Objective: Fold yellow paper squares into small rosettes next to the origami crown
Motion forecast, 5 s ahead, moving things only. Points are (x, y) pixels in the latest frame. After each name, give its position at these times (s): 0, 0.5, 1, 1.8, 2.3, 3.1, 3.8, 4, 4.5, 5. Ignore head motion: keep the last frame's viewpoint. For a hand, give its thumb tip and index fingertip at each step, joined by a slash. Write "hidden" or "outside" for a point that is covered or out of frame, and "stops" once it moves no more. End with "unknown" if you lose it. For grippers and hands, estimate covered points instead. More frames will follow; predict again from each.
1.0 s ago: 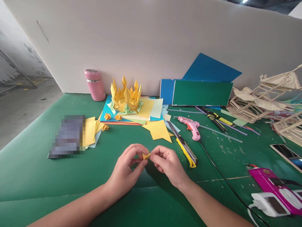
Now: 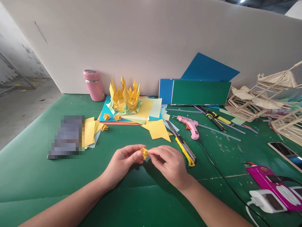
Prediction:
small yellow paper rosette: (144, 153) (147, 156) (150, 164) (145, 154) (146, 156) (150, 161) (149, 159) (149, 161) (147, 156) (148, 157)
left hand: (145, 151)/(146, 148) (146, 160)/(147, 153) (145, 163)/(156, 162) (147, 155)/(147, 151) (149, 159)/(147, 153) (147, 163)/(153, 159) (139, 159)/(151, 166) (139, 159)/(151, 163) (148, 158)/(146, 152) (140, 157)/(149, 161)
right hand: (152, 152)/(148, 156) (152, 154)/(151, 161) (146, 161)/(150, 162) (151, 154)/(148, 156) (151, 156)/(150, 162) (148, 160)/(152, 160) (147, 162)/(151, 162) (146, 161)/(151, 162) (151, 158)/(152, 162) (147, 160)/(149, 161)

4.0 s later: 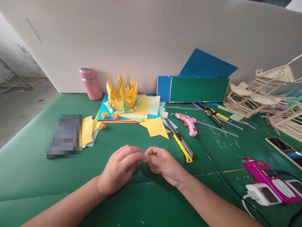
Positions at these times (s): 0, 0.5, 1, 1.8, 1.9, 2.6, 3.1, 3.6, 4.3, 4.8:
small yellow paper rosette: (145, 158) (143, 153) (144, 155) (136, 144) (135, 143) (111, 123) stops
creased yellow paper square: (155, 127) (155, 127) (155, 127) (155, 127) (153, 127) (150, 129) (134, 137) (133, 152) (137, 158) (143, 156)
left hand: (136, 157)/(147, 160) (145, 156)/(143, 149) (137, 155)/(145, 159) (139, 148)/(135, 142) (136, 146)/(134, 139) (111, 125)/(114, 120) (124, 135)/(131, 132) (134, 147)/(134, 141) (141, 153)/(139, 168) (143, 158)/(142, 169)
right hand: (142, 158)/(148, 159) (147, 155)/(149, 159) (144, 157)/(146, 158) (158, 138)/(155, 134) (157, 137)/(155, 132) (157, 137)/(153, 134) (143, 159)/(132, 152) (146, 161)/(131, 165) (140, 157)/(141, 161) (142, 153)/(148, 147)

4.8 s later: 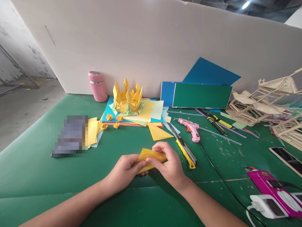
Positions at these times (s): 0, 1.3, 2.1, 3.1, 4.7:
creased yellow paper square: (149, 159) (137, 147) (138, 149) (147, 152) (149, 154)
left hand: (149, 161)/(147, 171) (145, 152)/(141, 154) (148, 156)/(146, 160) (147, 154)/(138, 159) unknown
right hand: (148, 156)/(153, 150) (146, 161)/(147, 149) (150, 156)/(147, 149) (148, 153)/(154, 159) (150, 151)/(154, 158)

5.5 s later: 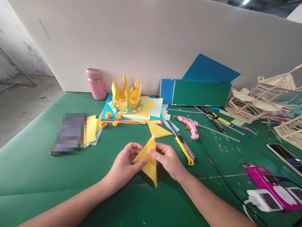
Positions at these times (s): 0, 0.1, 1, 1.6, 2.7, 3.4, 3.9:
creased yellow paper square: (148, 159) (148, 159) (147, 167) (145, 159) (136, 146) (147, 149) (138, 154)
left hand: (149, 160)/(142, 152) (149, 160)/(142, 152) (145, 165)/(155, 162) (144, 161)/(150, 150) (138, 145)/(136, 132) (139, 150)/(133, 131) (136, 145)/(127, 136)
right hand: (148, 150)/(150, 157) (148, 150)/(151, 156) (151, 146)/(154, 154) (155, 141)/(152, 150) (143, 159)/(148, 146) (145, 155)/(147, 148) (137, 149)/(141, 145)

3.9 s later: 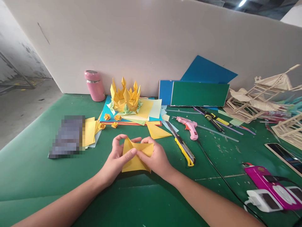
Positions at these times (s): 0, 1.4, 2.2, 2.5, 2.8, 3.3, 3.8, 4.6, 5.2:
creased yellow paper square: (138, 156) (139, 156) (139, 151) (140, 152) (140, 153) (140, 157) (140, 158) (141, 163) (141, 166)
left hand: (135, 147)/(127, 138) (134, 147)/(133, 147) (136, 152)/(139, 154) (136, 155)/(140, 157) (136, 153)/(139, 156) (137, 155)/(138, 159) (136, 155)/(138, 160) (138, 156)/(139, 161) (138, 157)/(139, 161)
right hand: (137, 151)/(141, 147) (152, 149)/(153, 149) (145, 152)/(144, 154) (144, 153)/(142, 155) (143, 152)/(142, 154) (143, 154)/(142, 158) (142, 154)/(142, 159) (144, 158)/(145, 162) (144, 157)/(145, 163)

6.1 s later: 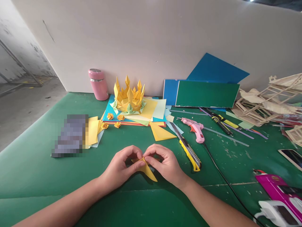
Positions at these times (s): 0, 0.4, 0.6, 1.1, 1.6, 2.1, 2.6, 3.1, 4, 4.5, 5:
creased yellow paper square: (145, 167) (142, 164) (140, 161) (139, 159) (138, 160) (135, 164) (141, 158) (141, 159) (139, 161) (140, 160) (140, 145)
left hand: (144, 161)/(140, 162) (143, 154)/(138, 154) (142, 153)/(139, 153) (140, 150)/(136, 153) (141, 151)/(138, 154) (139, 152)/(133, 160) (142, 151)/(138, 154) (142, 151)/(137, 156) (148, 159)/(145, 156) (143, 156)/(146, 152) (138, 147)/(141, 137)
right hand: (144, 156)/(145, 161) (143, 160)/(142, 156) (144, 157)/(143, 157) (143, 157)/(141, 157) (143, 156)/(141, 158) (142, 158)/(140, 161) (146, 152)/(146, 156) (148, 151)/(149, 157) (146, 153)/(152, 161) (150, 149)/(155, 160) (155, 146)/(150, 162)

